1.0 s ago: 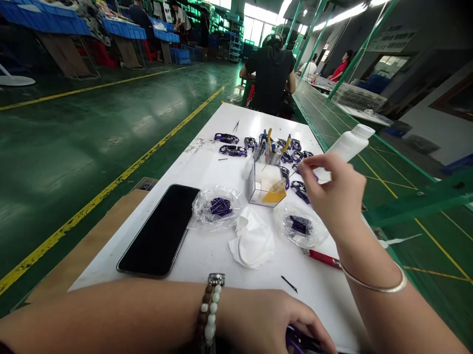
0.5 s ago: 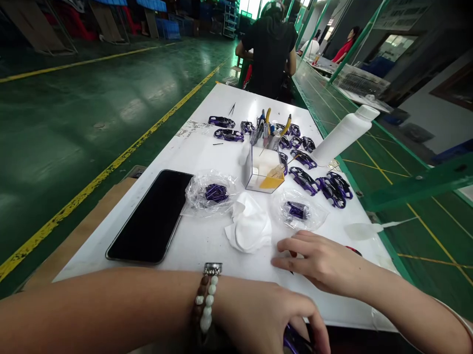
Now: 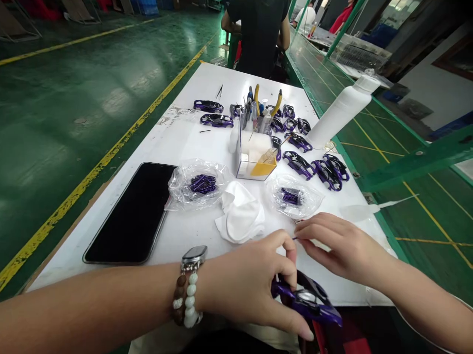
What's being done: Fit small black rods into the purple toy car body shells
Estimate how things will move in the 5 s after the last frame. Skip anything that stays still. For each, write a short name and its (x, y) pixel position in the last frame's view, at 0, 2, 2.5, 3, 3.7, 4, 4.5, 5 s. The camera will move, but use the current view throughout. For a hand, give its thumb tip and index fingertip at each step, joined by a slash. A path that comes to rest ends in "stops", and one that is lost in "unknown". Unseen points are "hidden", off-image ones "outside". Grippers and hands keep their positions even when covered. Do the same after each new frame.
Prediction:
purple and black toy car shell: (307, 298) (302, 272) (302, 270) (301, 270) (298, 269) (298, 271) (305, 272) (312, 262)
left hand: outside/(289, 304) (297, 291)/(287, 291) (296, 281)/(290, 291) (294, 275)/(290, 290) (291, 277)/(287, 296) (289, 275)/(288, 295) (296, 282)/(286, 299) (295, 266)/(292, 281)

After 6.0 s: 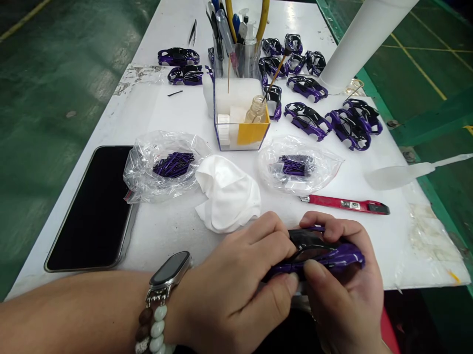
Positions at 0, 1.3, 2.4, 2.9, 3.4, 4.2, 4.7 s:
purple and black toy car shell: (312, 255) (320, 264) (306, 245) (308, 247) (310, 250) (307, 250) (306, 257)
left hand: (291, 276)/(293, 291) (306, 304)/(299, 306) (289, 275)/(287, 279) (280, 271)/(286, 283) (283, 277)/(287, 290) (284, 275)/(284, 290) (274, 286)/(272, 306)
right hand: (300, 257)/(330, 242) (302, 284)/(344, 259) (299, 247)/(326, 226) (294, 250)/(334, 231) (299, 257)/(338, 239) (297, 256)/(333, 236) (303, 287)/(332, 246)

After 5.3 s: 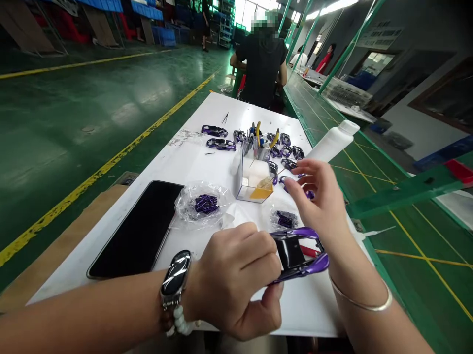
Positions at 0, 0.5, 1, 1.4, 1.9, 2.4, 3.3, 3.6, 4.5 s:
purple and black toy car shell: (292, 255) (247, 180) (259, 196) (280, 229) (277, 232) (278, 236) (278, 235) (278, 239) (280, 231)
white wiping cloth: (238, 216) (238, 216) (263, 256) (288, 268) (287, 264) (288, 268) (285, 271) (287, 268) hidden
left hand: (269, 278)/(269, 288) (236, 189)/(235, 206) (250, 215)/(249, 223) (267, 260)/(272, 257) (272, 263)/(272, 263) (273, 267)/(270, 267) (276, 262)/(272, 260) (275, 267)/(273, 266) (265, 249)/(267, 257)
right hand: (287, 181)/(296, 167) (272, 252)/(266, 244) (278, 261)/(280, 264) (299, 256)/(293, 253) (287, 254)/(287, 261) (290, 258)/(293, 272) (289, 257)/(291, 270) (288, 256)/(289, 270) (296, 199)/(297, 185)

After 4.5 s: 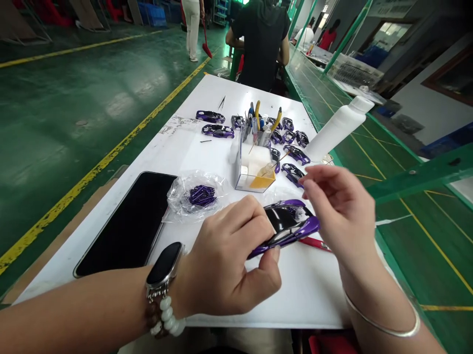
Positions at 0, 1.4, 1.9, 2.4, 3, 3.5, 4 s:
purple and black toy car shell: (282, 224) (284, 224) (284, 224) (281, 225) (284, 228) (291, 238) (295, 236)
left hand: (266, 245)/(267, 255) (267, 248)/(266, 255) (266, 250)/(266, 257) (266, 248)/(266, 256) (267, 253)/(264, 259) (273, 263)/(272, 266) (271, 256)/(275, 262)

